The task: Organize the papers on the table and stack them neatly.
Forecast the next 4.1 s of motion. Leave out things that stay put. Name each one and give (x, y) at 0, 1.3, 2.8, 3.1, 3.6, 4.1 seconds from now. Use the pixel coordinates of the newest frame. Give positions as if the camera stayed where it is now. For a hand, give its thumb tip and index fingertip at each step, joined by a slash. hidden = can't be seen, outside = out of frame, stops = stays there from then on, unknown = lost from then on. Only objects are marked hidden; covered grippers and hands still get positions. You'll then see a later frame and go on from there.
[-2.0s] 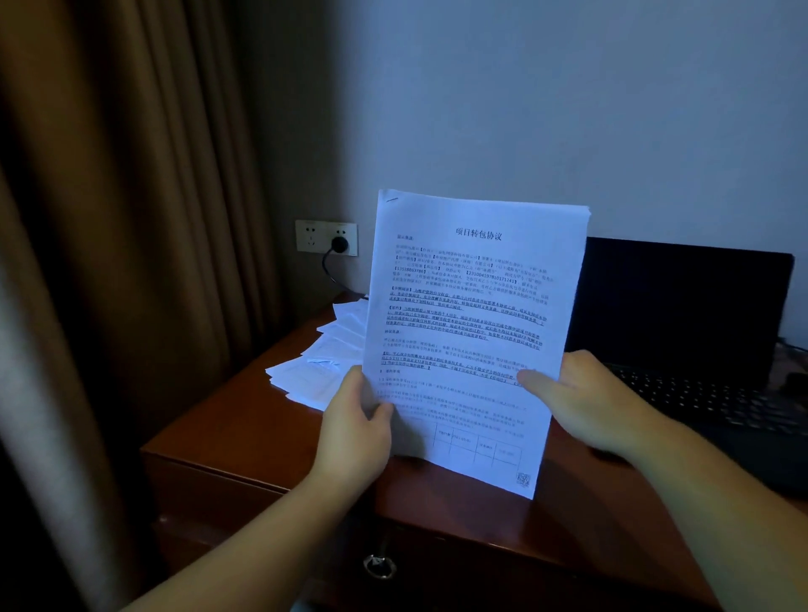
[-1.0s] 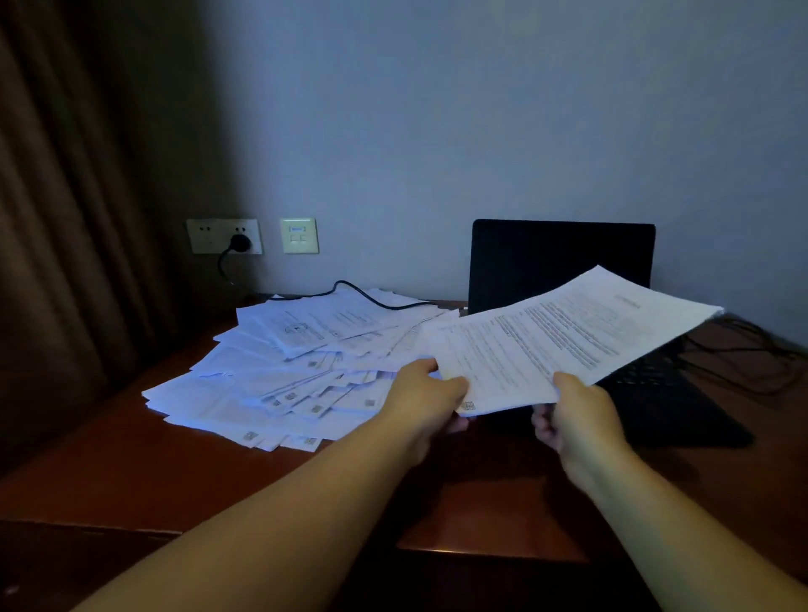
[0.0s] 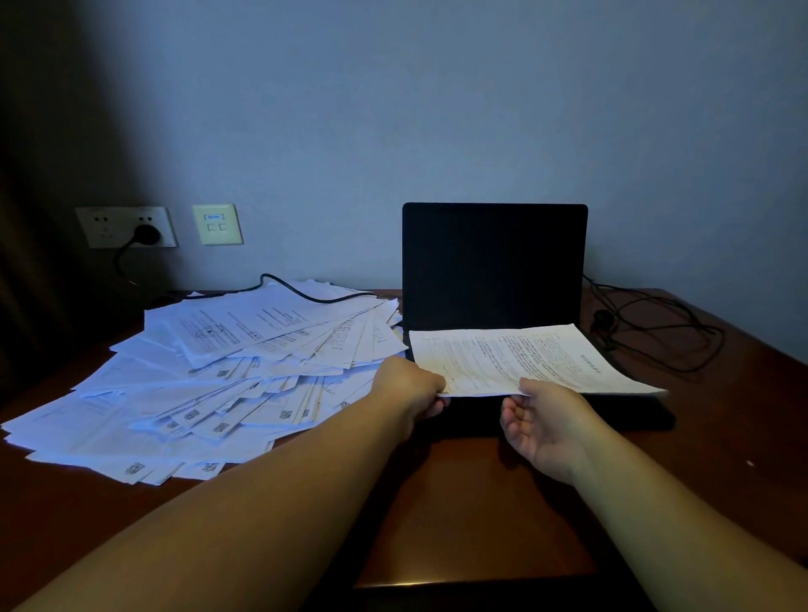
paper stack with titled text page: (520, 361) (541, 367) stops
paper stack with round-stamped page: (252, 324) (252, 324) (252, 324) (250, 324) (235, 314) (202, 284)
left hand: (439, 380)/(432, 374) (402, 356)/(393, 338) (223, 356)/(225, 328) (225, 356)/(227, 333) (214, 343)/(204, 305) (244, 356)/(234, 320)
right hand: (518, 380)/(503, 396) (449, 358)/(444, 384) (298, 354)/(273, 306) (289, 339)/(273, 307) (294, 329)/(276, 329) (246, 302)/(233, 319)

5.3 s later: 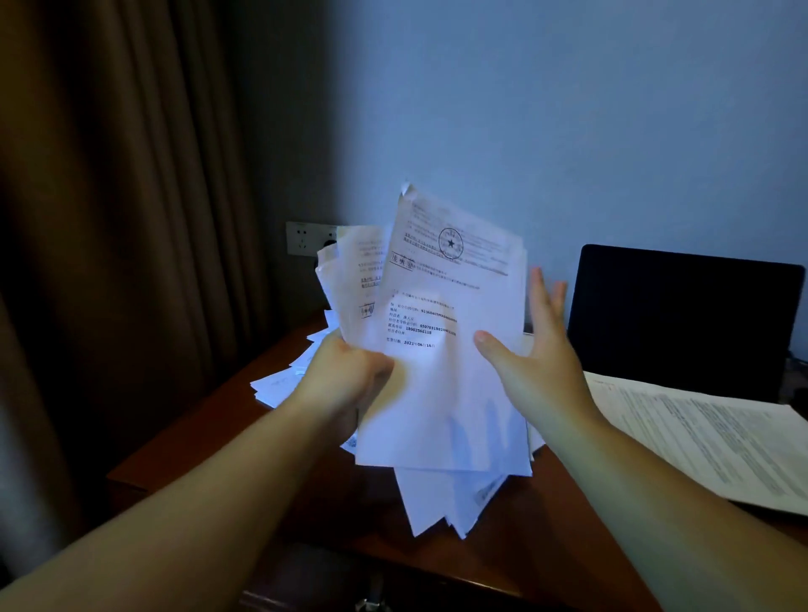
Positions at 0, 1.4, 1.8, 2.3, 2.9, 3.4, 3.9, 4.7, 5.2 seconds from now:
paper stack with round-stamped page: (436, 347) (468, 396) (479, 388) (480, 391) (475, 401) (475, 397) (479, 410) (481, 404) (495, 390)
left hand: (386, 377)/(402, 338) (397, 369)/(406, 352) (390, 369)/(398, 350) (383, 359)/(391, 348) (397, 364)/(406, 352) (387, 376)/(396, 352) (397, 364)/(403, 355) (387, 367)/(389, 350) (377, 348)/(384, 339)
right hand: (476, 331)/(532, 262) (535, 372)/(531, 362) (560, 371)/(557, 360) (555, 373)/(554, 363) (536, 378)/(527, 365) (556, 371)/(549, 360) (542, 380)/(536, 371) (540, 386)/(534, 363) (565, 381)/(568, 363)

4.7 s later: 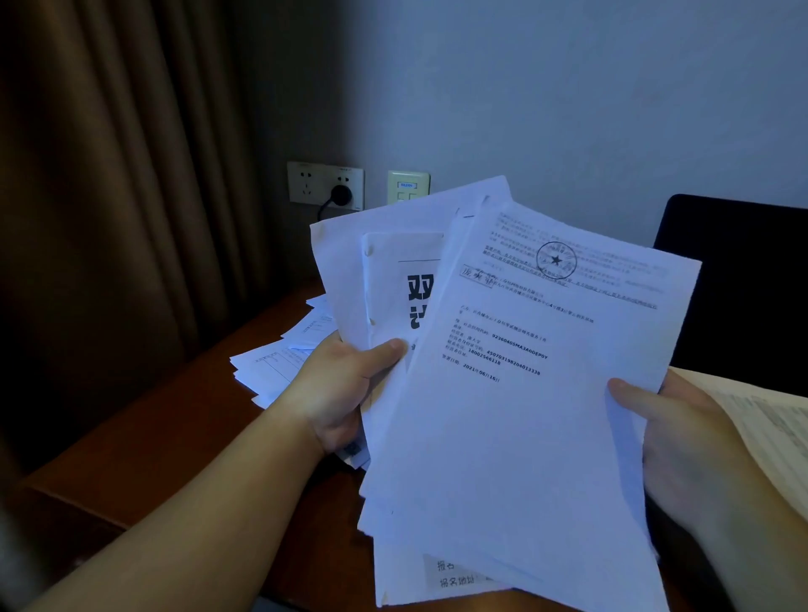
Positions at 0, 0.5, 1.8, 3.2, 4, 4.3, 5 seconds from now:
paper stack with round-stamped page: (518, 397) (536, 380) (508, 307) (604, 314) (773, 373) (763, 401) (739, 420)
left hand: (401, 350)/(405, 326) (389, 325)/(399, 313) (432, 340)/(410, 276) (523, 410)/(479, 357) (747, 424)/(756, 423) (714, 423)/(716, 425) (689, 442)/(664, 430)
right hand: (608, 386)/(599, 354) (641, 381)/(649, 356) (711, 319)/(734, 252) (801, 447)/outside outside outside outside

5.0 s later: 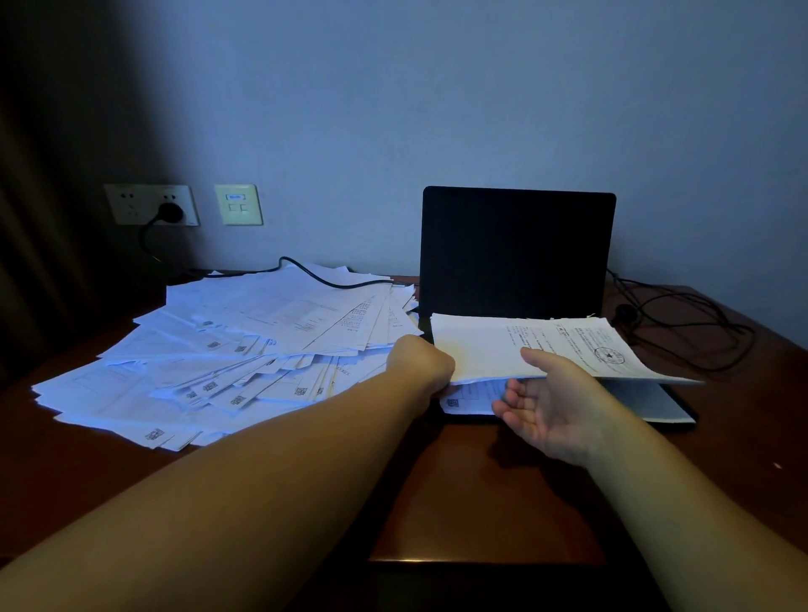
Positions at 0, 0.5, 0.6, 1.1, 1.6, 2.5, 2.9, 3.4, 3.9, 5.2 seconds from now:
paper stack with printed table page: (288, 309) (288, 309) (288, 309) (288, 309) (288, 309) (288, 309) (288, 309) (286, 309) (265, 304) (211, 275)
left hand: (443, 367)/(434, 363) (405, 346)/(394, 314) (377, 337)/(366, 302) (272, 328)/(250, 270) (240, 337)/(218, 275) (261, 341)/(257, 307) (264, 342)/(258, 308) (261, 343)/(256, 304) (273, 349)/(270, 308) (143, 348)/(150, 328)
right hand: (517, 350)/(496, 390) (427, 365)/(424, 388) (398, 358)/(393, 368) (296, 334)/(298, 252) (297, 344)/(305, 266) (290, 351)/(300, 307) (295, 346)/(301, 313) (314, 329)/(299, 314) (302, 312)/(284, 313) (211, 230)/(190, 210)

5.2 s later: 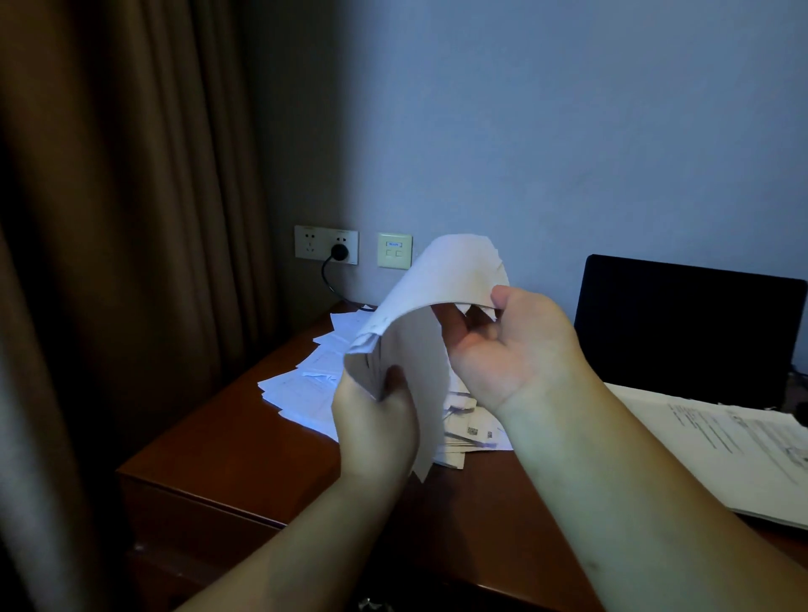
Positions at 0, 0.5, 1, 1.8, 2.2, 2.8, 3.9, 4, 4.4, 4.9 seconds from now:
paper stack with printed table page: (423, 315) (428, 381) (443, 391) (449, 388) (452, 393) (464, 384) (459, 395) (459, 398) (469, 395) (467, 428)
left hand: (390, 371)/(398, 355) (408, 408)/(409, 385) (400, 412)/(403, 391) (384, 373)/(393, 362) (381, 391)/(394, 362) (390, 374)/(399, 358) (383, 379)/(393, 359) (383, 377)/(394, 359) (376, 397)/(395, 364) (375, 393)/(389, 361)
right hand: (478, 287)/(462, 269) (528, 284)/(514, 288) (491, 356)/(550, 296) (516, 385)/(517, 361) (524, 399)/(513, 370) (525, 387)/(518, 376) (530, 390)/(522, 374) (527, 393)/(519, 378) (537, 392)/(532, 375) (524, 407)/(513, 389)

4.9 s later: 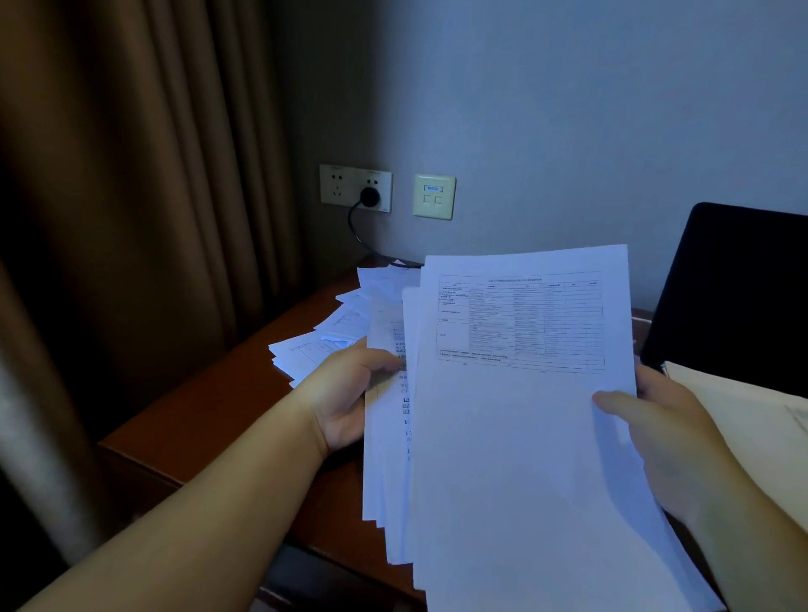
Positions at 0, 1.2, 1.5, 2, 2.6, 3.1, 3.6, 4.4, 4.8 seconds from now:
paper stack with printed table page: (518, 423) (523, 397) (523, 396) (518, 409) (525, 400) (506, 401) (541, 335) (575, 325) (594, 314)
left hand: (404, 370)/(422, 332) (393, 324)/(417, 323) (403, 350)/(421, 325) (388, 316)/(415, 316) (380, 317)/(416, 318) (395, 317)/(438, 331) (453, 317)/(461, 287) (470, 318)/(461, 289) (483, 384)/(468, 373)
right hand: (595, 401)/(582, 377) (603, 385)/(595, 367) (608, 381)/(603, 363) (597, 392)/(588, 366) (614, 387)/(605, 366) (583, 397)/(571, 372) (625, 338)/(621, 296) (652, 335)/(651, 302) (646, 398)/(633, 375)

